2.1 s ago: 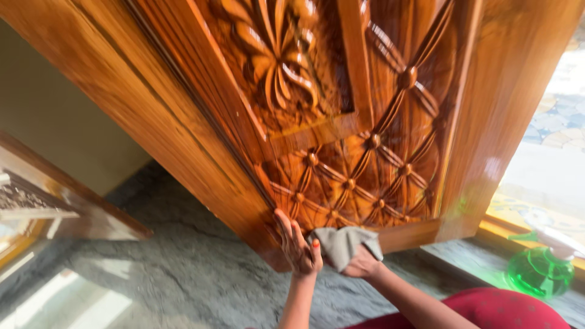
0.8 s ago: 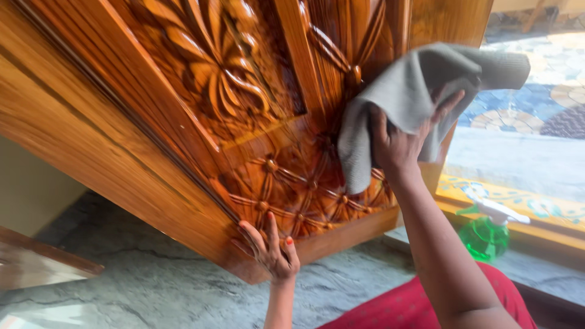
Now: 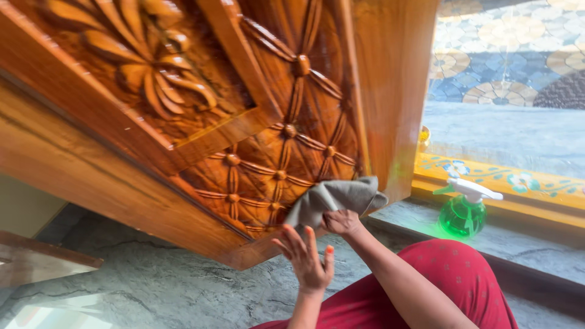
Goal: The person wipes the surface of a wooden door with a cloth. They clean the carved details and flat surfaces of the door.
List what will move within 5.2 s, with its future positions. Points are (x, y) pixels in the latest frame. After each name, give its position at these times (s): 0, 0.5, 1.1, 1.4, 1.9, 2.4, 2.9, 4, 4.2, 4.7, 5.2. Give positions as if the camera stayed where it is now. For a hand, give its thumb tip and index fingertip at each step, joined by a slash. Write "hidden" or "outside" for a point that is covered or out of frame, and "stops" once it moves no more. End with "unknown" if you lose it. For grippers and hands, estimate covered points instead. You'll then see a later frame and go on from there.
grey cleaning cloth: (336, 199) (390, 194) (279, 236) (316, 199) (323, 185) (216, 221) (235, 267) (286, 235) (251, 250) (280, 239) (351, 208)
left hand: (328, 247)/(303, 227) (306, 237)/(287, 221) (330, 265)/(297, 249) (315, 245)/(283, 225) (297, 196)/(281, 180) (215, 240)/(190, 237) (267, 247)/(241, 261) (255, 251)/(227, 255) (234, 253)/(211, 262) (287, 243)/(256, 239) (284, 245)/(253, 241)
right hand: (321, 218)/(320, 193) (350, 184)/(357, 172) (286, 253)/(276, 245) (300, 205)/(301, 191) (296, 198)/(294, 182) (209, 250)/(194, 240) (227, 287)/(217, 283) (278, 248)/(264, 240) (248, 253)/(239, 245) (294, 233)/(271, 235) (319, 205)/(323, 189)

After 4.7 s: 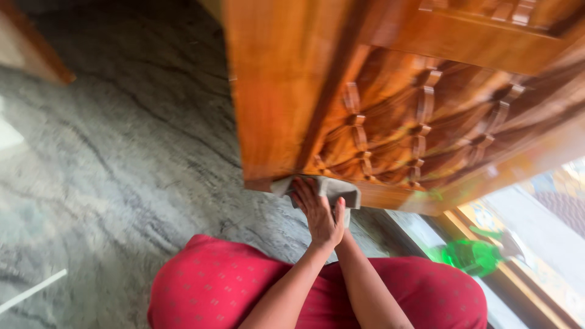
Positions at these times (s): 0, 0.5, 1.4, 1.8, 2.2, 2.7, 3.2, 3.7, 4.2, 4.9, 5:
grey cleaning cloth: (322, 190) (395, 203) (385, 192) (471, 159) (358, 174) (409, 127) (391, 135) (521, 140) (373, 186) (463, 155) (492, 142)
left hand: (342, 200)/(311, 178) (338, 200)/(308, 177) (334, 204)/(301, 182) (334, 200)/(301, 178) (335, 209)/(307, 178) (337, 204)/(307, 176) (337, 204)/(308, 180) (336, 206)/(305, 183) (353, 227)/(325, 203) (457, 193)/(452, 152) (502, 169)/(498, 134)
right hand: (339, 193)/(315, 182) (368, 181)/(377, 169) (352, 183)/(364, 170) (382, 152)/(408, 126) (316, 183)/(326, 151) (355, 122)/(400, 76) (346, 127)/(363, 86) (473, 128)/(523, 94) (337, 188)/(347, 165) (467, 163)/(482, 149) (516, 156)/(534, 139)

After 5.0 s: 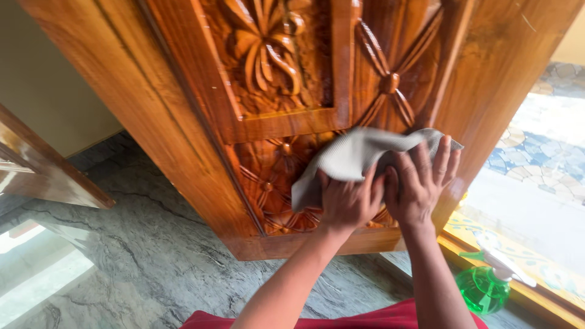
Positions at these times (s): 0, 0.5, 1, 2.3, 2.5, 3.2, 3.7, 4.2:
grey cleaning cloth: (370, 163) (405, 106) (279, 121) (289, 48) (284, 21) (239, 26) (264, 11) (265, 36)
left hand: (384, 181)/(373, 155) (431, 119)/(411, 108) (289, 121)/(268, 89) (327, 62)/outside (330, 32)/outside (285, 43)/outside (252, 5)/outside (268, 59)/outside
right hand: (391, 169)/(399, 153) (447, 164)/(455, 144) (393, 173)/(417, 145) (392, 173)/(420, 144) (392, 174)/(423, 144) outside outside (259, 37)/outside

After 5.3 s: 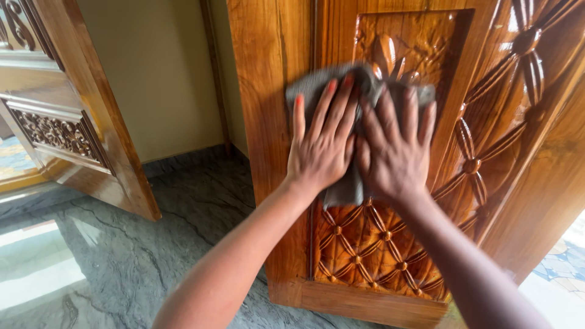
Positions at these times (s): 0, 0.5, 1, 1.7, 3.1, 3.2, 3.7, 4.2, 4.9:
grey cleaning cloth: (356, 123) (373, 193) (411, 137) (332, 118) (421, 80) (390, 112) (415, 57) (401, 183) (370, 179)
left hand: (356, 134)/(352, 92) (372, 212)/(363, 164) (421, 134)/(428, 71) (267, 175)/(234, 149) (352, 261)/(340, 228) (353, 262)/(342, 228) (354, 263)/(343, 231) (350, 264)/(342, 230) (345, 261)/(336, 229)
right hand: (359, 140)/(369, 99) (388, 203)/(387, 173) (416, 145)/(443, 103) (302, 127)/(293, 88) (391, 88)/(405, 45) (368, 132)/(368, 98) (371, 88)/(385, 60) (357, 195)/(386, 165) (336, 166)/(356, 136)

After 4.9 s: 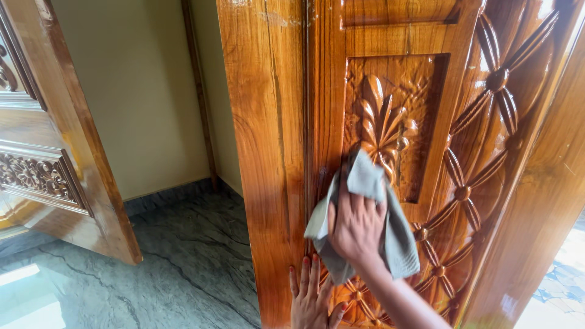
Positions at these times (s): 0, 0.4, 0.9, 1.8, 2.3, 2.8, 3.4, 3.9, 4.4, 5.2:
grey cleaning cloth: (363, 215) (411, 233) (334, 253) (490, 154) (445, 258) (478, 253) (449, 259) (453, 264) (519, 242) (404, 274)
left hand: (343, 302)/(331, 267) (336, 300)/(314, 267) (334, 303)/(313, 276) (393, 202)/(393, 170) (395, 209)/(394, 185) (397, 213)/(391, 189) (400, 219)/(393, 194) (402, 220)/(397, 193) (397, 218)/(393, 195) (399, 218)/(398, 191)
right hand: (329, 203)/(346, 172) (381, 223)/(384, 195) (317, 259)/(317, 241) (448, 141)/(485, 85) (406, 248)/(421, 220) (449, 250)/(466, 215) (409, 257)/(410, 226) (403, 255)/(417, 223) (485, 226)/(521, 205) (379, 259)/(381, 245)

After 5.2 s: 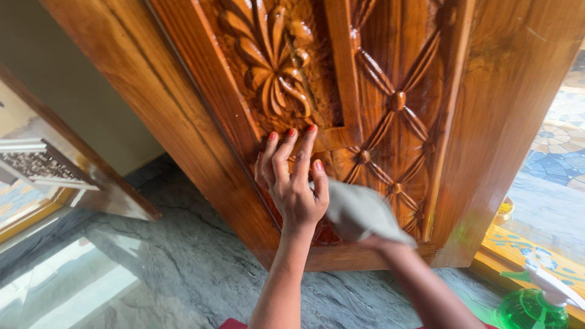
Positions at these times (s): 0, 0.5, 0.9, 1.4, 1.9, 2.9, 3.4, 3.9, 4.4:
grey cleaning cloth: (361, 212) (418, 176) (309, 183) (310, 250) (342, 237) (422, 205) (347, 212) (296, 216) (360, 236)
left hand: (316, 161)/(311, 130) (264, 216)/(231, 198) (253, 236)/(241, 209) (238, 240)/(219, 222) (290, 246)/(268, 220) (330, 261)/(311, 237) outside outside outside
right hand: (333, 201)/(336, 186) (367, 173)/(381, 169) (274, 181)/(266, 165) (293, 271)/(278, 260) unknown

